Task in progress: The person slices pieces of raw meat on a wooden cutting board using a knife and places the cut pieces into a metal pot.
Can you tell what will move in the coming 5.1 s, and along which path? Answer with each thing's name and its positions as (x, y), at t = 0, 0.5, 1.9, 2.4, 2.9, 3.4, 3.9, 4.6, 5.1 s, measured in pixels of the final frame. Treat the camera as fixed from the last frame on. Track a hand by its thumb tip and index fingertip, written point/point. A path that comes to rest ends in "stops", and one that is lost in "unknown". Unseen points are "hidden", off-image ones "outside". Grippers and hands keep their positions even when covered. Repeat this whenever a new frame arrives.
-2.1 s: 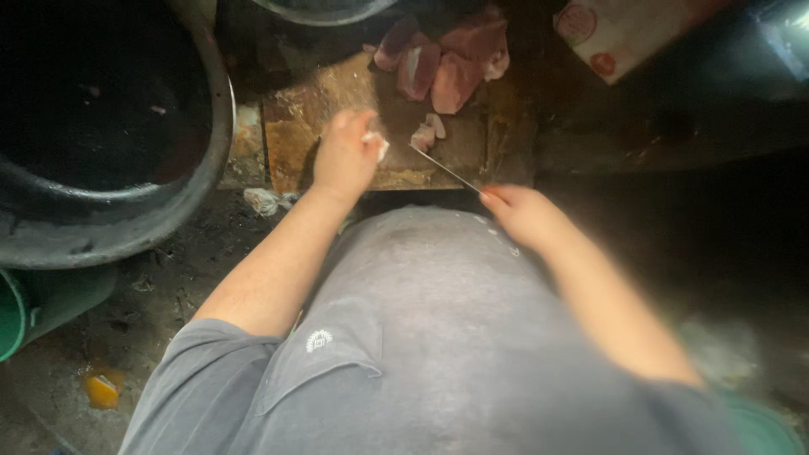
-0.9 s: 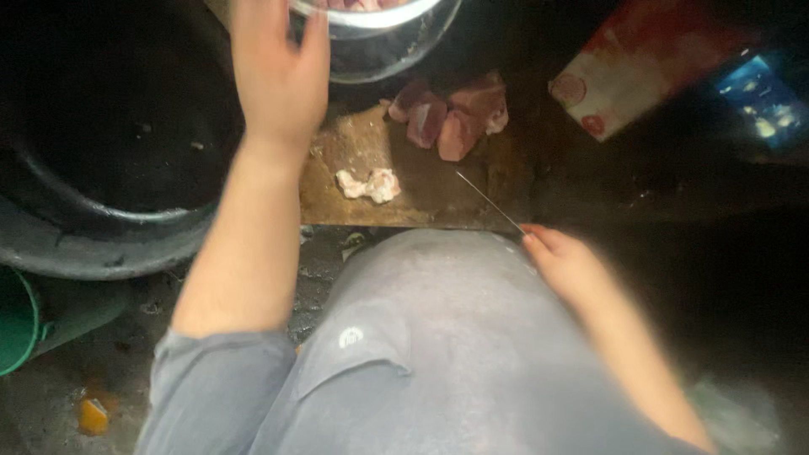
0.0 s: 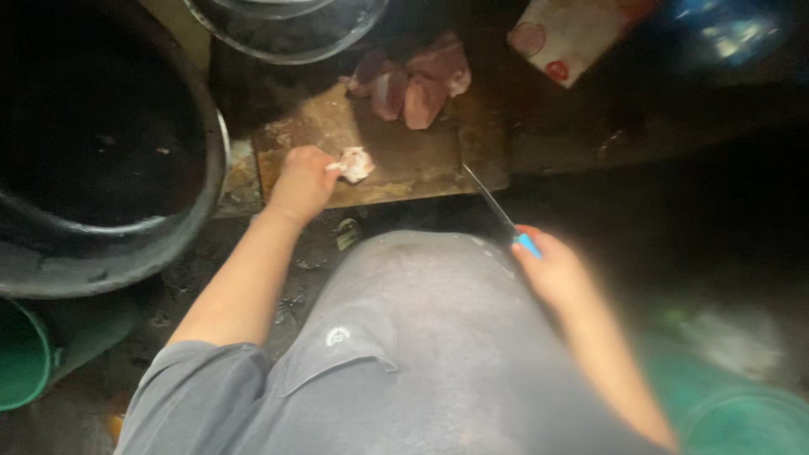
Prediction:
blue-handled knife: (503, 215) (476, 207) (407, 161) (348, 147) (359, 144) (406, 145) (398, 157) (412, 161) (431, 143)
long white strip of fatty meat: (353, 164) (351, 140) (378, 129) (377, 119) (372, 121) (383, 124) (390, 136) (336, 155) (359, 132)
left hand: (336, 168)/(333, 167) (345, 112)/(353, 123) (347, 157)/(337, 147) (342, 154)/(340, 156) (329, 157)/(326, 151) (371, 147)/(358, 129) (367, 167)/(364, 163) (332, 159)/(336, 162) (353, 128)/(362, 129)
right hand: (515, 246)/(516, 228) (494, 236)/(493, 218) (422, 174)/(432, 173) (373, 161)/(389, 161) (384, 158)/(403, 161) (423, 170)/(440, 174) (422, 180)/(439, 179) (437, 183)/(455, 180) (445, 165)/(463, 166)

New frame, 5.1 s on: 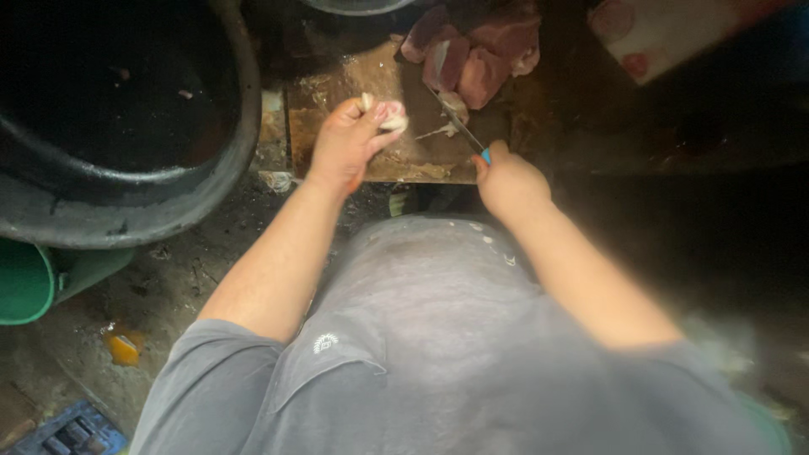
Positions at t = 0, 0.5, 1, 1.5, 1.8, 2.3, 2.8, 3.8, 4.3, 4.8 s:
blue-handled knife: (464, 131) (465, 140) (435, 144) (406, 114) (428, 140) (433, 144) (446, 150) (437, 139) (400, 127) (425, 144)
long white strip of fatty meat: (387, 116) (400, 115) (414, 115) (416, 117) (410, 115) (408, 126) (397, 122) (398, 118) stops
left hand: (379, 107)/(389, 108) (373, 128)/(368, 118) (404, 126)/(399, 123) (402, 127)/(402, 121) (400, 125)/(398, 122) (396, 127)/(398, 122) (389, 128)/(393, 121) (384, 128)/(380, 129) (380, 132)/(381, 119) (368, 133)/(372, 119)
right hand: (477, 159)/(496, 162) (482, 179)/(489, 161) (457, 172)/(453, 160) (433, 148)/(431, 137) (446, 163)/(445, 153) (452, 165)/(451, 156) (468, 173)/(469, 163) (447, 163)/(447, 152) (425, 153)/(426, 148) (451, 166)/(455, 156)

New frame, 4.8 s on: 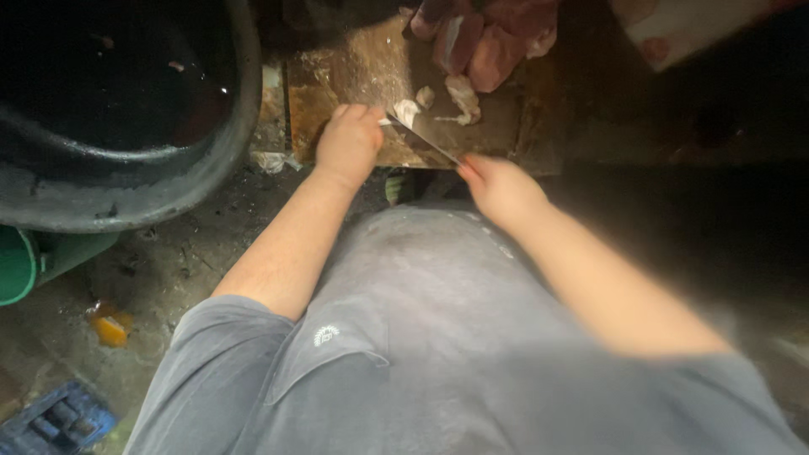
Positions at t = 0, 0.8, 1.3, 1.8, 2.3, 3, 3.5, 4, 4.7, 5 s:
blue-handled knife: (432, 145) (727, 408) (728, 380) (729, 352) (730, 323) (496, 185) (459, 150) (446, 143) (414, 121) (419, 120)
pale fatty meat scrap: (464, 99) (464, 99) (464, 99) (464, 99) (438, 126) (424, 112) (420, 128) (422, 115) (424, 116) (418, 112)
left hand: (373, 131)/(378, 117) (399, 136)/(408, 133) unknown
right hand: (458, 169)/(461, 158) (664, 324)/(650, 317) (610, 289)/(616, 289) (601, 273)/(607, 266) (639, 263)/(645, 250) (505, 217)/(515, 201) (480, 191)/(476, 174) (466, 178)/(466, 160) (442, 152)/(441, 143) (445, 151)/(444, 140)

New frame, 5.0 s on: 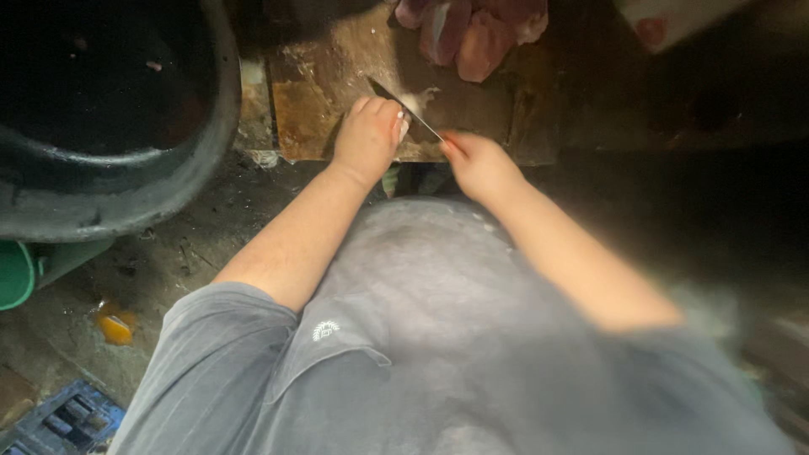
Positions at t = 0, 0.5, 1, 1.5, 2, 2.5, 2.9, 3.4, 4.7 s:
blue-handled knife: (415, 115) (459, 151) (442, 140) (465, 141) (460, 139) (464, 137) (461, 137) (453, 133) (421, 123)
pale fatty meat scrap: (413, 106) (408, 124) (402, 128) (411, 119) (423, 128) (413, 123) stops
left hand: (401, 124)/(397, 119) (397, 123)/(396, 113) (389, 118)/(391, 112) (399, 124)/(388, 127) (418, 119)/(419, 114) (405, 136)/(397, 131) (407, 113)/(406, 94) (401, 120)/(394, 106) (400, 128)/(394, 124)
right hand: (442, 146)/(441, 134) (486, 182)/(485, 167) (470, 165)/(468, 157) (485, 168)/(484, 162) (483, 170)/(481, 164) (485, 169)/(484, 162) (481, 169)/(479, 160) (476, 169)/(474, 157) (450, 149)/(450, 140)

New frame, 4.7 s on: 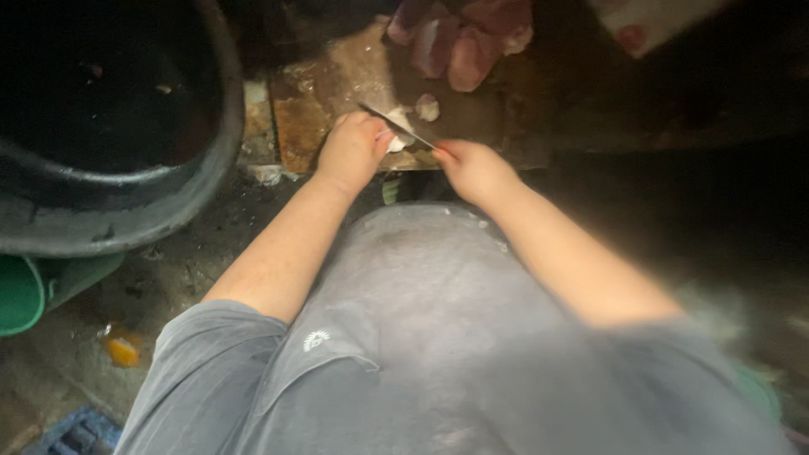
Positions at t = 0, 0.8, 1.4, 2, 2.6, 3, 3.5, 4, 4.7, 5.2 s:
blue-handled knife: (407, 131) (432, 121) (414, 150) (424, 149) (435, 155) (450, 129) (425, 133) (388, 114) (487, 164) (504, 167)
pale fatty meat scrap: (398, 128) (397, 131) (401, 129) (407, 131) (403, 134) (414, 106) (424, 97) (420, 100) (429, 99) hidden
left hand: (388, 137)/(382, 134) (378, 133)/(371, 127) (380, 137)/(372, 137) (376, 133)/(366, 131) (370, 144)/(371, 131) (392, 123)/(383, 112) (387, 123)/(383, 120) (385, 125)/(380, 122) (428, 126)/(436, 93) unknown
right hand: (436, 156)/(437, 147) (455, 155)/(458, 147) (442, 171)/(441, 168) (446, 169)/(445, 159) (466, 183)/(464, 173) (466, 154)/(467, 147) (461, 178)/(445, 148) (419, 142)/(404, 114) (510, 211)/(508, 180) (522, 217)/(524, 186)

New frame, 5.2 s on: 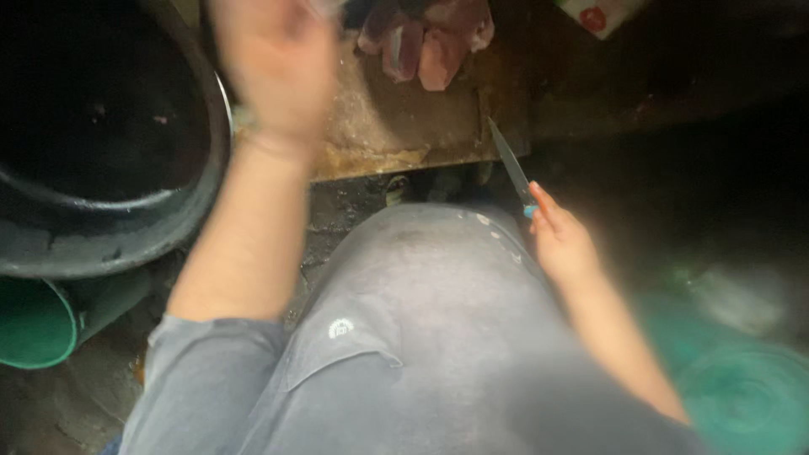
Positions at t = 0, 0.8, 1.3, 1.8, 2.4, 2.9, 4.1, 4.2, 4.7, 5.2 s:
blue-handled knife: (513, 171) (509, 173) (510, 166) (510, 168) (491, 158) (474, 163) (467, 146) (460, 146) (423, 151) (378, 126)
pink meat chunk with white fat edge: (402, 51) (403, 53) (385, 75) (397, 143) (378, 147) (370, 146) (398, 119) stops
right hand: (536, 217)/(534, 188) (533, 216)/(533, 187) (538, 210)/(537, 182) (533, 210)/(533, 183) (519, 203)/(517, 175) (503, 202)/(501, 177) (498, 196)/(489, 164) (491, 194)/(479, 162) (462, 190)/(446, 160) (427, 167)/(405, 138)

